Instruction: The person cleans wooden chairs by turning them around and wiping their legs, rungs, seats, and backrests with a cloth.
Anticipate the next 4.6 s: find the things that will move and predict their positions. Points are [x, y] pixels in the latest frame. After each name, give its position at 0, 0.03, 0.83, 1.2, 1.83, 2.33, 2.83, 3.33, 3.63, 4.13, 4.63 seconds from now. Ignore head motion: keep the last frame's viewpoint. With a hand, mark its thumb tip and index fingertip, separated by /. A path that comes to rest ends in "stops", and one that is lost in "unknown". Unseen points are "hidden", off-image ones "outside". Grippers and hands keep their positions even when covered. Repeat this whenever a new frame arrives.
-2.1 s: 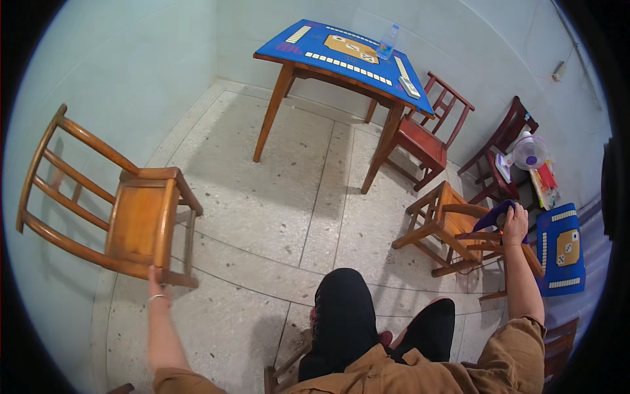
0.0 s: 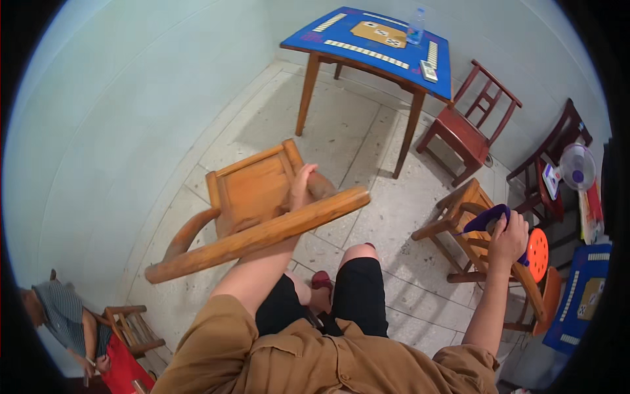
light brown wooden chair: [256, 202] [260, 202] [241, 218] [259, 223] [264, 219] [258, 201] [272, 218] [296, 187] [292, 213] [295, 203] [243, 236]
purple cloth: [486, 219] [487, 220] [495, 207] [422, 192] [295, 224] [287, 233] [359, 184] [279, 250] [383, 173] [255, 258] [344, 200]
left hand: [324, 195]/[313, 175] [329, 199]/[316, 177] [195, 258]/[182, 233] [233, 266]/[222, 248] [236, 260]/[222, 255] [234, 256]/[223, 250] [239, 263]/[224, 255] [228, 249]/[216, 241] [230, 248]/[219, 239] [240, 251]/[228, 241] [232, 271]/[223, 258]
right hand: [505, 217]/[508, 218] [507, 218]/[510, 220] [518, 203]/[523, 198] [425, 192]/[431, 173] [298, 247]/[290, 222] [262, 271]/[251, 254] [368, 189]/[367, 167] [255, 270]/[245, 257] [381, 172]/[387, 159] [237, 290]/[221, 274] [353, 186]/[351, 174]

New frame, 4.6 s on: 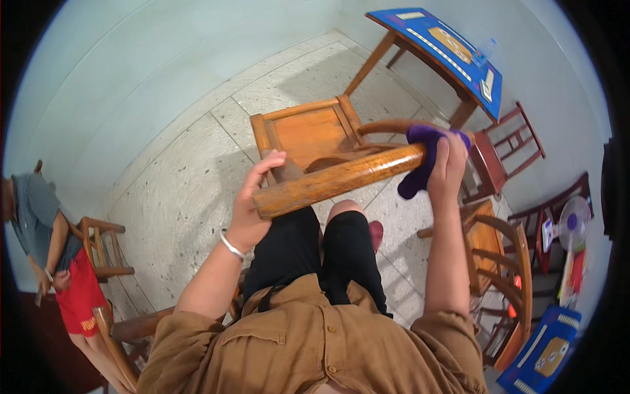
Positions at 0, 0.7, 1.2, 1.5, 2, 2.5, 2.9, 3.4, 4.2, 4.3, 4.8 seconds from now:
light brown wooden chair: [317, 150] [312, 139] [305, 151] [320, 147] [359, 142] [360, 143] [368, 143] [353, 155] [336, 143] [336, 142] [325, 142]
purple cloth: [423, 153] [333, 174] [360, 151] [424, 157] [413, 146] [395, 209] [463, 129] [443, 156] [388, 194] [388, 192] [382, 199]
left hand: [287, 187]/[283, 168] [231, 199]/[233, 180] [194, 208]/[192, 193] [222, 210]/[221, 194] [277, 205]/[281, 194] [266, 198]/[281, 186] [270, 201]/[279, 191] [274, 227]/[290, 224] [185, 131]/[192, 123] [187, 129]/[192, 121] [208, 133]/[211, 137]
right hand: [440, 141]/[436, 132] [247, 214]/[260, 192] [371, 173]/[382, 151] [429, 145]/[431, 139] [423, 149]/[430, 135] [435, 198]/[415, 188] [461, 147]/[455, 136] [449, 159]/[442, 147] [387, 207]/[387, 184] [389, 206]/[388, 184] [384, 222]/[376, 210]

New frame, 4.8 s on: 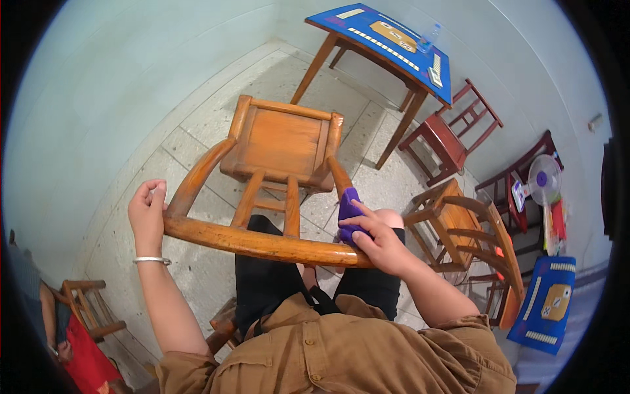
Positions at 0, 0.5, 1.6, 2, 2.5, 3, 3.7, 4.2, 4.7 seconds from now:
light brown wooden chair: [280, 169] [279, 168] [271, 182] [271, 187] [268, 183] [265, 184] [266, 175] [270, 172] [266, 177]
purple cloth: [348, 213] [332, 180] [324, 213] [325, 194] [357, 287] [263, 247] [244, 198] [243, 170] [257, 114]
left hand: [161, 184]/[165, 187] [151, 207]/[156, 223] [195, 214]/[181, 195] [199, 206]/[191, 187] [201, 198]/[196, 185] [204, 198]/[199, 185] [214, 186]/[203, 181] stops
right hand: [356, 235]/[345, 224] [328, 181]/[324, 179] [323, 230]/[322, 210] [330, 180]/[331, 182] [357, 269]/[344, 280] [286, 279]/[260, 259] [250, 214]/[241, 208] [241, 186]/[236, 181] [259, 126]/[252, 120]

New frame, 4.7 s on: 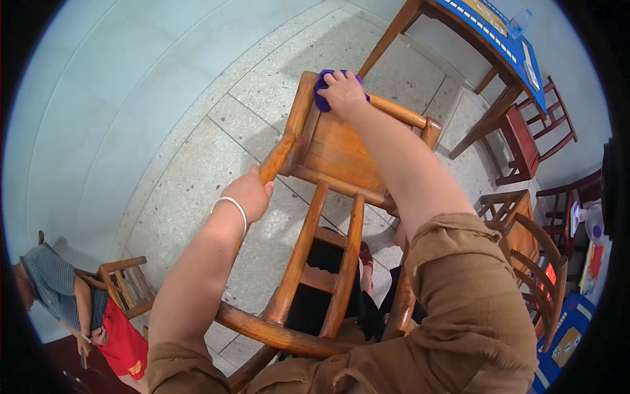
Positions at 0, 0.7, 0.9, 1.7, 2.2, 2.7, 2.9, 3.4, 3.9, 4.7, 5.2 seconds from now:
purple cloth: [329, 89] [429, 124] [416, 119] [426, 158] [423, 134] [401, 135] [417, 129] [410, 181] [434, 202] [378, 192] [432, 235]
right hand: [331, 103]/[322, 95] [436, 129]/[430, 117] [417, 126]/[416, 113] [427, 159]/[442, 145] [416, 148]/[419, 142] [406, 147]/[407, 141] [414, 141]/[413, 136] [385, 194]/[386, 192] [441, 187]/[438, 188] [367, 202]/[365, 185] [432, 232]/[432, 225]

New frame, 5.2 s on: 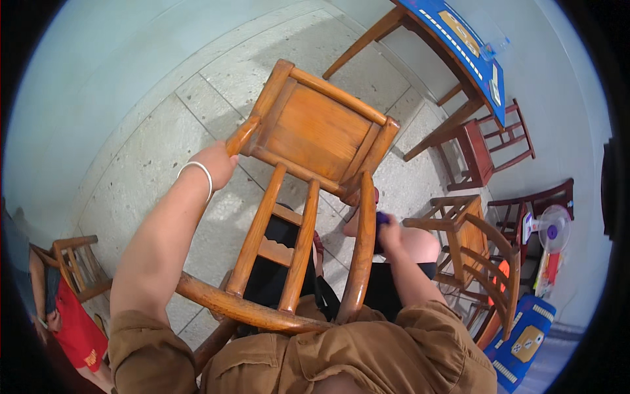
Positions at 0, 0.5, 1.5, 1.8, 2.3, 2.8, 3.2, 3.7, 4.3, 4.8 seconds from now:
light brown wooden chair: [301, 164] [302, 156] [315, 145] [321, 118] [341, 107] [348, 144] [344, 139] stops
purple cloth: [381, 225] [295, 171] [405, 263] [438, 180] [485, 128] [444, 171] [333, 192] [347, 212] [313, 167] [327, 196]
left hand: [233, 157]/[222, 154] [233, 159]/[220, 154] [220, 124]/[221, 119] [194, 62]/[200, 80] [337, 114]/[307, 112] [420, 267]/[425, 223] [285, 221]/[277, 204] [290, 211]/[282, 203] [287, 209]/[281, 205] [283, 208]/[276, 204]
right hand: [381, 222]/[381, 216] [305, 182]/[294, 171] [427, 265]/[430, 247] [449, 188]/[455, 172] [495, 129]/[491, 123] [491, 135]/[484, 131] [339, 174]/[341, 162] [346, 204]/[348, 198] [308, 160]/[306, 154] [313, 198]/[310, 191]

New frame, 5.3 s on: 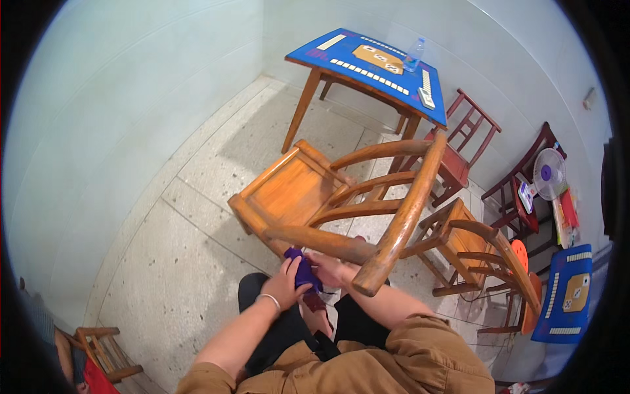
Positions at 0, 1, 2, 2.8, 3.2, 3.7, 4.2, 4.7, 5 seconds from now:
purple cloth: [303, 270] [263, 273] [290, 264] [301, 294] [439, 243] [411, 185] [433, 137] [401, 214] [436, 144]
left hand: [306, 282]/[293, 256] [273, 254]/[269, 252] [287, 252]/[284, 250] [275, 272]/[294, 274] [280, 272]/[291, 271] [278, 277]/[288, 274] [282, 274]/[291, 270] [276, 271]/[289, 272] [280, 274]/[288, 272]
right hand: [309, 253]/[299, 254] [324, 259]/[319, 257] [300, 266]/[298, 255] [314, 291]/[312, 277] [459, 253]/[446, 225] [413, 185]/[413, 172] [426, 134]/[432, 131] [391, 241]/[399, 211] [433, 136]/[436, 131]

